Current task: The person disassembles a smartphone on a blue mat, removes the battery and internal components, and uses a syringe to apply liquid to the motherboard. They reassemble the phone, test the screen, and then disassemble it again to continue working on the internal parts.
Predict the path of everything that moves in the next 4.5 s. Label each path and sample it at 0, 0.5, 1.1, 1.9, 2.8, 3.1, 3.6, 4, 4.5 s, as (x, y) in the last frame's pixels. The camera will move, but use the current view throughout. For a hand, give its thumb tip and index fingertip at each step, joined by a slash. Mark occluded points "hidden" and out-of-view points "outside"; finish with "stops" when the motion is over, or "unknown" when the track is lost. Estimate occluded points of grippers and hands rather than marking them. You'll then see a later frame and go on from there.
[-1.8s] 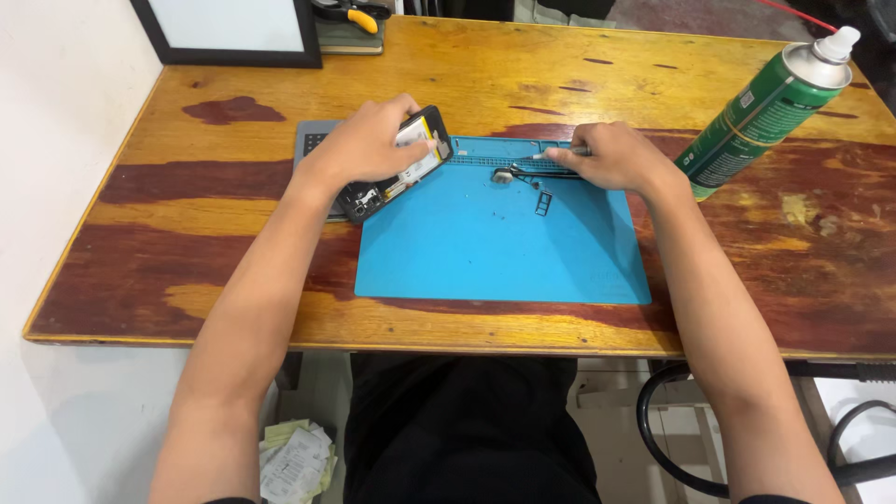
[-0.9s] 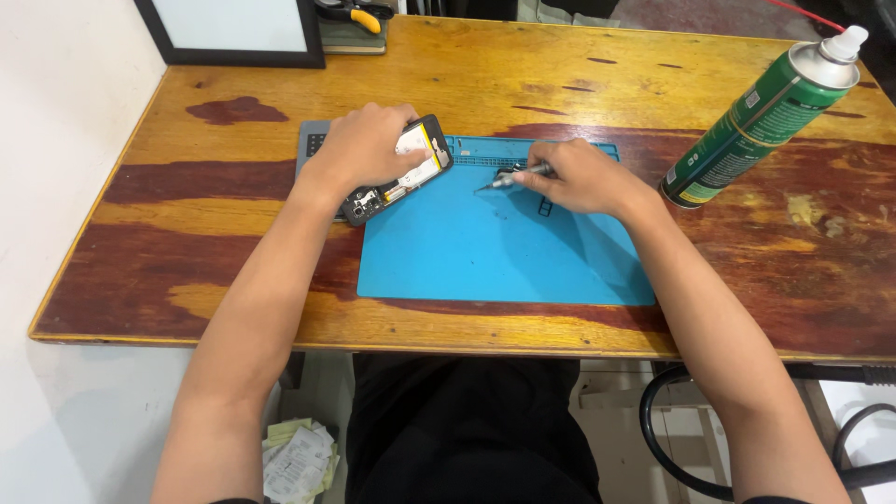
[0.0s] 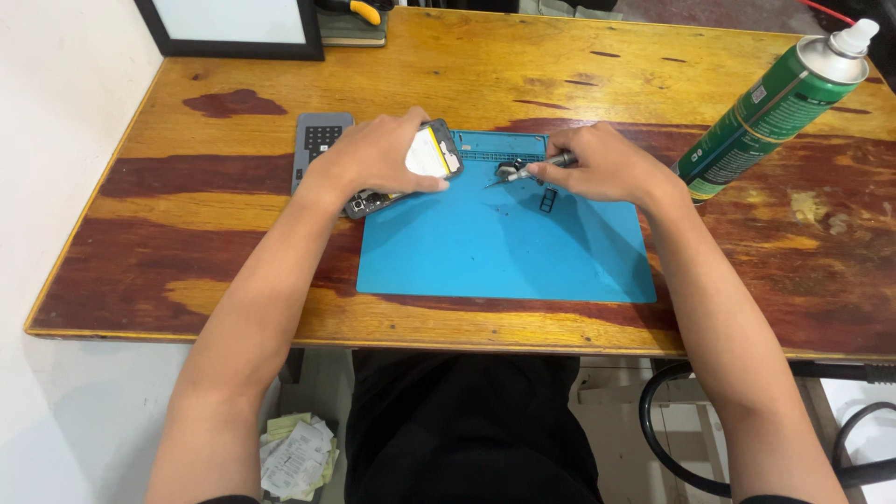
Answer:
opened black smartphone: (403, 169) (411, 180) (414, 184) (410, 181) (409, 181) (408, 185) (409, 185) (411, 185) (419, 186)
silver precision screwdriver: (538, 168) (546, 169) (557, 142) (518, 202) (529, 202) (540, 155) (545, 156) (555, 164) (557, 135)
black cleaning toothbrush: (533, 168) (533, 168) (543, 164) (509, 239) (524, 232) (532, 173) (537, 183) (553, 196) (577, 154)
left hand: (438, 193)/(421, 128) (441, 209)/(445, 138) (441, 210)/(443, 140) (440, 202)/(443, 144) (437, 202)/(437, 149) stops
right hand: (532, 174)/(558, 178) (534, 179)/(580, 187) (565, 175)/(567, 158) (506, 238)/(541, 225) (519, 232)/(545, 227) (523, 179)/(545, 168) (528, 187)/(550, 182) (540, 201)/(562, 200) (536, 160)/(562, 161)

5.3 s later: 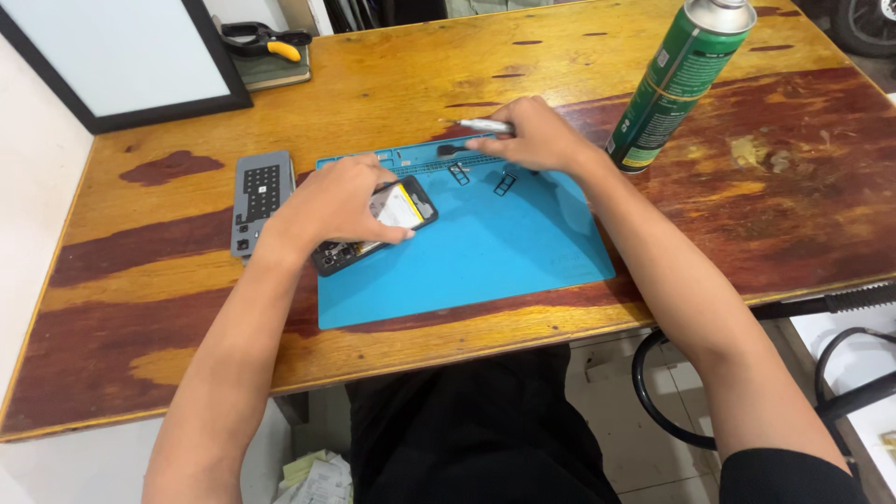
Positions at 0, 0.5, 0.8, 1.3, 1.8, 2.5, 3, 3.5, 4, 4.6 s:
opened black smartphone: (374, 225) (385, 239) (372, 246) (372, 246) (389, 253) (438, 257) stops
silver precision screwdriver: (490, 126) (498, 135) (463, 127) (471, 152) (476, 129) (438, 164) (421, 182) (420, 190) (399, 197) (408, 198)
black cleaning toothbrush: (479, 147) (471, 153) (410, 198) stops
left hand: (403, 239)/(391, 182) (412, 266)/(415, 203) (393, 190)/(382, 184) (371, 169)/(355, 182) (401, 284)/(402, 218) (400, 234)/(400, 205) (398, 233)/(401, 216) (400, 234)/(400, 215) (402, 212)/(404, 203) (380, 150)/(414, 195)
right hand: (473, 151)/(500, 149) (480, 152)/(517, 140) (468, 122)/(490, 129) (464, 161)/(472, 148) (472, 125)/(502, 89) (440, 163)/(451, 126) (420, 187)/(427, 154) (413, 199)/(421, 165) (422, 208)/(397, 177) (422, 200)/(414, 180)

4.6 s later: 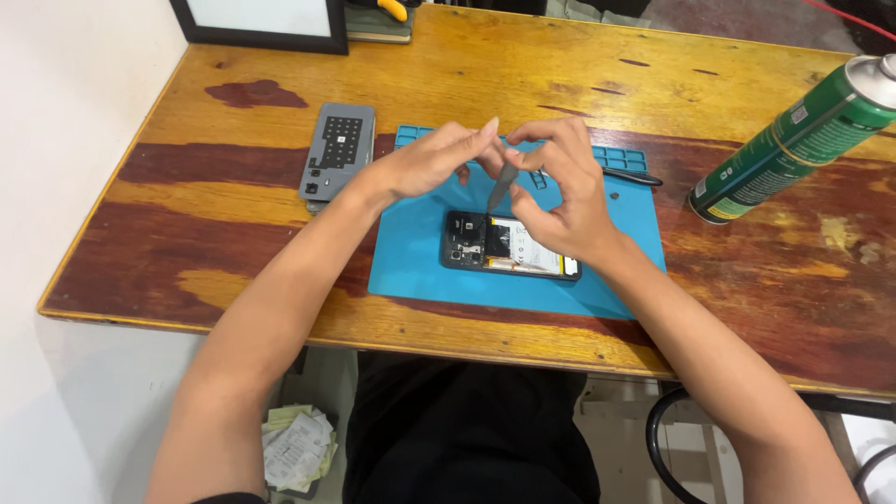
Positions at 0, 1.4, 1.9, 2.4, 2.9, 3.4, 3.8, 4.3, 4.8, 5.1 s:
silver precision screwdriver: (504, 181) (504, 186) (516, 179) (536, 159) (520, 177) (521, 175) (533, 162) (545, 151) (528, 163) (540, 152)
left hand: (486, 127)/(499, 180) (485, 134)/(496, 185) (473, 161)/(469, 174) (476, 231)/(488, 213) (466, 207)/(482, 205) (480, 224)/(488, 213) (489, 226)/(490, 219) (472, 198)/(494, 197) (469, 198)/(490, 187) (470, 199)/(489, 187)
right hand: (516, 187)/(518, 164) (512, 191)/(525, 171) (514, 178)/(534, 140) (534, 156)/(560, 117) (514, 174)/(534, 138) (517, 172)/(537, 134) (530, 159)/(551, 123) (540, 149)/(562, 112) (523, 162)/(546, 127) (536, 151)/(561, 118)

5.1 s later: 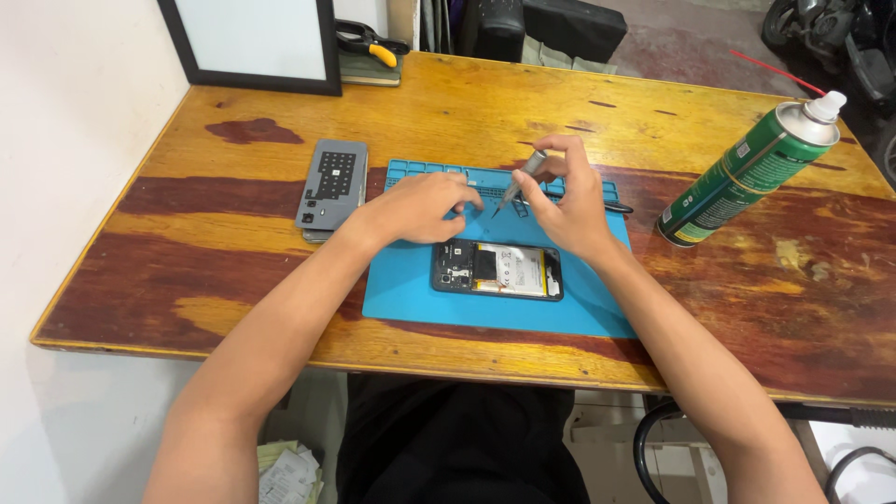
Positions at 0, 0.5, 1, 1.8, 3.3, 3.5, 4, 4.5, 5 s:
silver precision screwdriver: (522, 176) (533, 165) (536, 166) (491, 217) (488, 221) (487, 223) (482, 226) stops
left hand: (458, 220)/(476, 209) (479, 220)/(482, 213) (490, 215)/(486, 209) (475, 194)/(469, 189) (489, 178)/(484, 218) (482, 163)/(482, 209) (481, 164)/(469, 223) (472, 148)/(437, 206) (474, 156)/(466, 204)
right hand: (518, 176)/(540, 147) (528, 163)/(554, 140) (531, 162)/(557, 137) (484, 217)/(499, 182) (492, 207)/(500, 201) (491, 209)/(501, 205) (484, 218)/(489, 211) (478, 228)/(494, 217) (470, 227)/(479, 196)

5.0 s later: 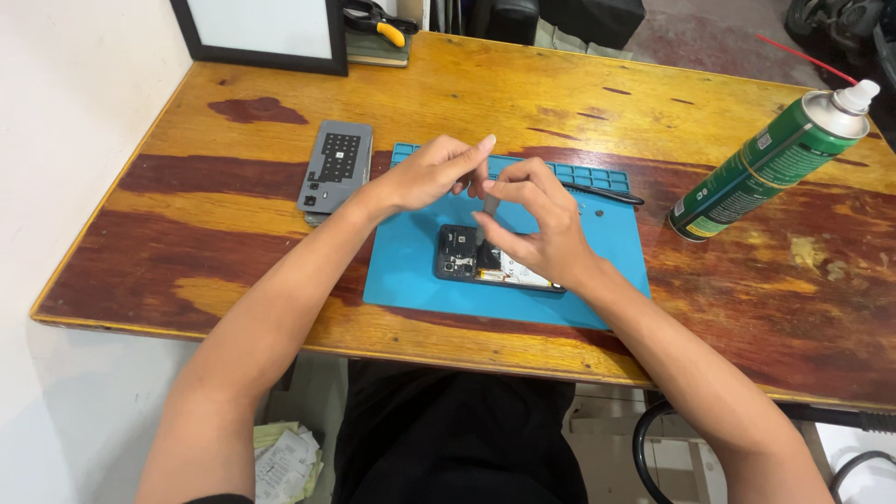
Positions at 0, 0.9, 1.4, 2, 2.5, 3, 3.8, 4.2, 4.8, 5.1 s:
opened black smartphone: (500, 258) (500, 258) (500, 258) (500, 258) (500, 258) (500, 258) (509, 245) (516, 237) (511, 201) (508, 197)
silver precision screwdriver: (489, 213) (480, 217) (510, 189) (484, 224) (474, 226) (505, 187) (541, 158) (597, 126) (567, 149) (556, 154)
left hand: (485, 145)/(475, 194) (490, 146)/(476, 194) (489, 184)/(477, 199) (473, 216)/(460, 201) (467, 217)/(459, 202) (477, 199)/(468, 211) (453, 267)/(481, 203) (455, 252)/(490, 190) (464, 215)/(478, 157) (469, 217)/(475, 181)
right hand: (479, 218)/(489, 186) (489, 236)/(483, 200) (508, 191)/(525, 155) (484, 225)/(493, 189) (479, 230)/(493, 197) (507, 185)/(526, 161) (541, 155)/(568, 130) (585, 127)/(589, 111) (529, 219)/(553, 187) (532, 214)/(550, 196)

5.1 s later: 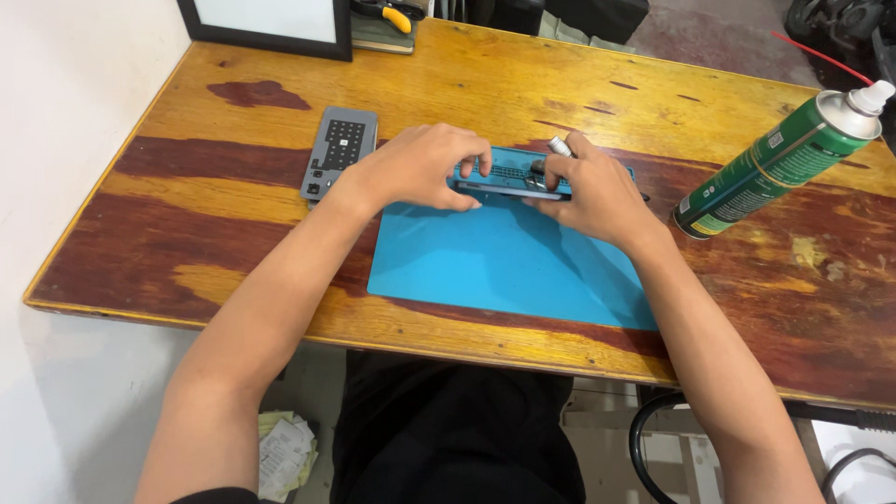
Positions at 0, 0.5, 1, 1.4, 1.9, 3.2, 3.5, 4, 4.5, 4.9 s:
opened black smartphone: (512, 190) (512, 181) (511, 233) (495, 268) stops
silver precision screwdriver: (561, 148) (561, 147) (541, 177) (520, 216) (524, 215) (534, 192) (545, 171) (560, 150) (579, 136) (554, 145)
left hand: (472, 210)/(480, 173) (484, 193)/(481, 172) (478, 204)/(472, 204) (463, 238)/(460, 235) (474, 222)/(481, 207) (486, 191)/(481, 184) (497, 184)/(491, 176) (482, 198)/(478, 190) (496, 166)/(498, 163) (491, 171)/(485, 170)
right hand: (535, 209)/(554, 191) (531, 201)/(539, 179) (518, 212)/(530, 220) (502, 255)/(522, 251) (504, 266)/(534, 250) (506, 257)/(539, 238) (526, 215)/(536, 207) (539, 191)/(538, 178) (557, 160)/(540, 137) (550, 163)/(555, 101)

